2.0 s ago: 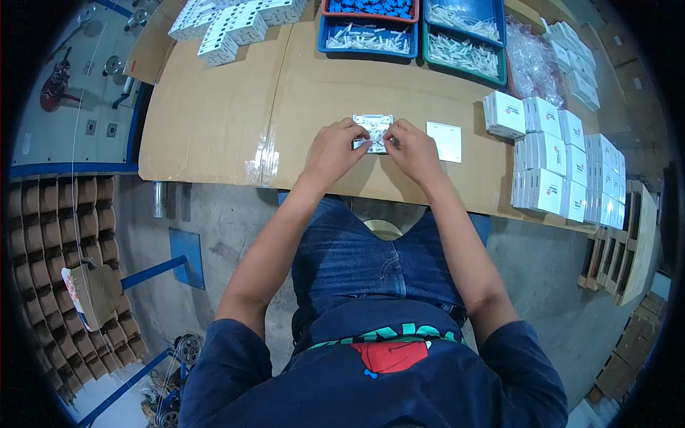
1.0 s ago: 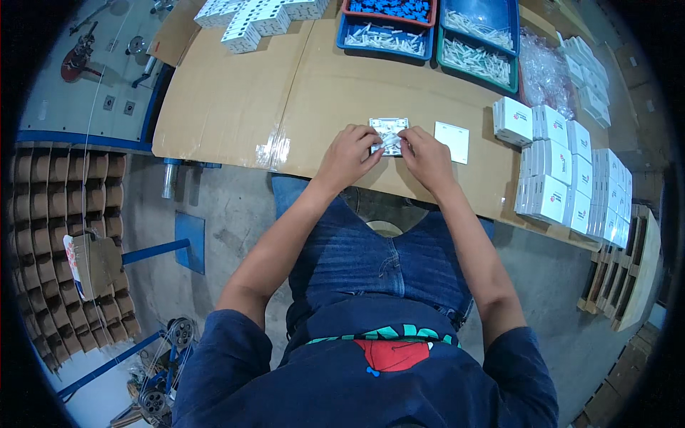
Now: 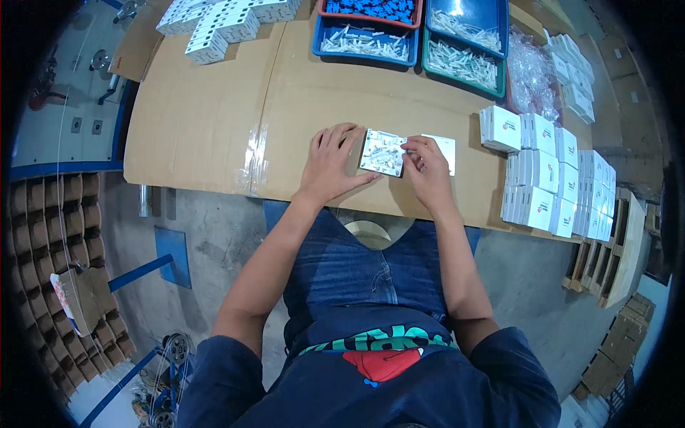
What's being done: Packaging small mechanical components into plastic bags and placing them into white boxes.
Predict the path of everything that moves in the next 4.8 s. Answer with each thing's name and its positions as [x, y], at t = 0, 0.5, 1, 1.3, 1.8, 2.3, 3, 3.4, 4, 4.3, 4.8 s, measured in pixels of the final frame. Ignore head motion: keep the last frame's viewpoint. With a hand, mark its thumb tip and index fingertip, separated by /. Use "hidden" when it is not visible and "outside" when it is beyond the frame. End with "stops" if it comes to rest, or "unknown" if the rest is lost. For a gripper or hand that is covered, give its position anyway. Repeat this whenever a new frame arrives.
small blue connector: hidden hidden hidden outside [414, 93] [421, 117] [409, 124] [402, 128] [378, 133] [374, 137] [375, 139]
right hand: [405, 158]/[406, 147] [410, 54]/[410, 52] outside outside [429, 100]/[411, 80] [435, 124]/[419, 110] [425, 118]/[409, 113] [403, 134]/[399, 120] [381, 143]/[381, 125] [379, 145]/[378, 129] [379, 147]/[377, 132]

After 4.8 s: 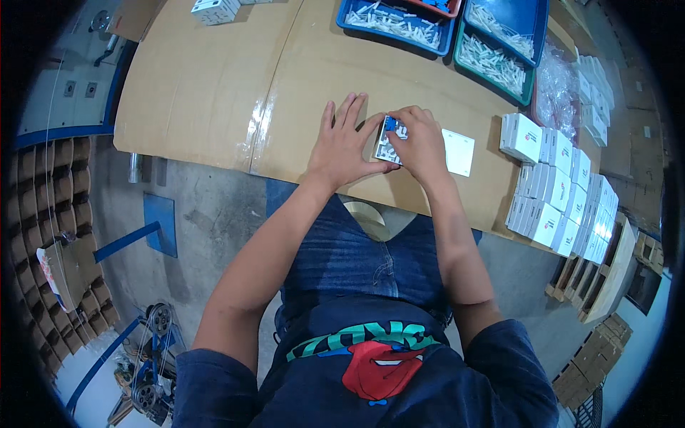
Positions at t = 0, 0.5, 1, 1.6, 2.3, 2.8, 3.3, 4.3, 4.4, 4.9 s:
white square plastic box base: [392, 142] [393, 138] [397, 138] [396, 154] [429, 194] [430, 186] [423, 184] [424, 192] [422, 193] [409, 191]
white square lid with logo: [458, 153] [458, 153] [455, 154] [486, 176] [508, 232] [492, 260] [460, 235] [445, 227] [446, 227] [446, 218]
small blue connector: [391, 124] [390, 124] [384, 120] [377, 133] [414, 167] [438, 165] [429, 161] hidden hidden hidden
left hand: [394, 166]/[384, 111] [389, 162]/[380, 111] [392, 165]/[382, 108] [398, 179]/[381, 126] [404, 176]/[434, 158] [421, 172]/[452, 173] [415, 170]/[445, 168] [442, 217]/[443, 192] [439, 216]/[440, 192] [412, 221]/[416, 174]
right hand: [393, 133]/[393, 116] [384, 148]/[392, 120] [455, 161]/[475, 158] [491, 163]/[486, 153] [516, 190]/[492, 155] [434, 229]/[476, 172] [421, 223]/[451, 165] [424, 227]/[447, 173] [423, 226]/[450, 173] [411, 234]/[410, 222]

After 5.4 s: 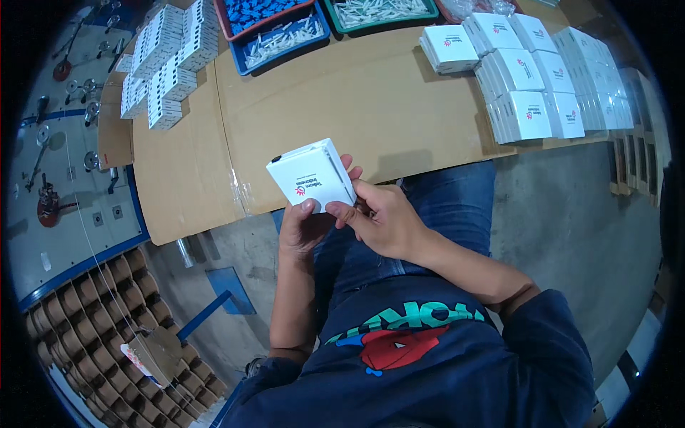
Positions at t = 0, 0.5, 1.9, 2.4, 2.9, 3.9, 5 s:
white square plastic box base: [318, 171] [305, 202] [350, 194] [348, 184] [339, 173] [350, 163] [346, 163]
white square lid with logo: [310, 179] [305, 188] [353, 207] [356, 196] [353, 169] [363, 163] [361, 164]
left hand: [312, 202]/[327, 154] [295, 217]/[316, 178] [357, 227]/[360, 179] [355, 204]/[356, 170] [317, 159]/[349, 135] [324, 152]/[362, 132] [377, 191]/[368, 157]
right hand: [331, 211]/[343, 209] [330, 222]/[342, 192] [362, 221]/[340, 161] [363, 216]/[348, 150] [365, 207]/[346, 130] [370, 204]/[356, 130] [377, 186]/[350, 131]

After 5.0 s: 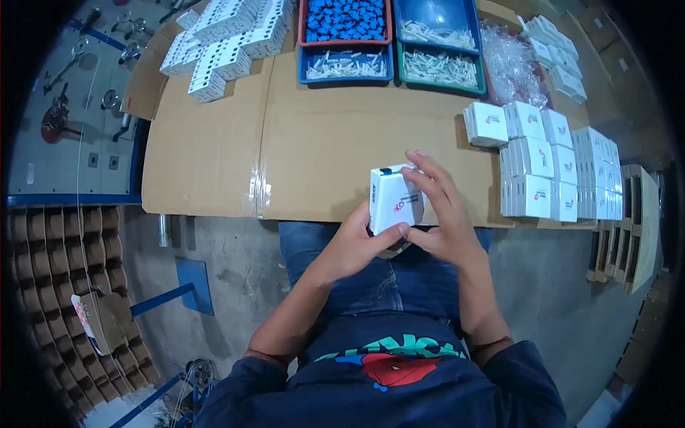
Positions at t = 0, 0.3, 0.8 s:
left hand: [405, 227]/[402, 197] [404, 224]/[387, 158] [357, 175]/[387, 156]
right hand: [406, 223]/[406, 170] [404, 227]/[403, 169] [391, 236]/[403, 162]

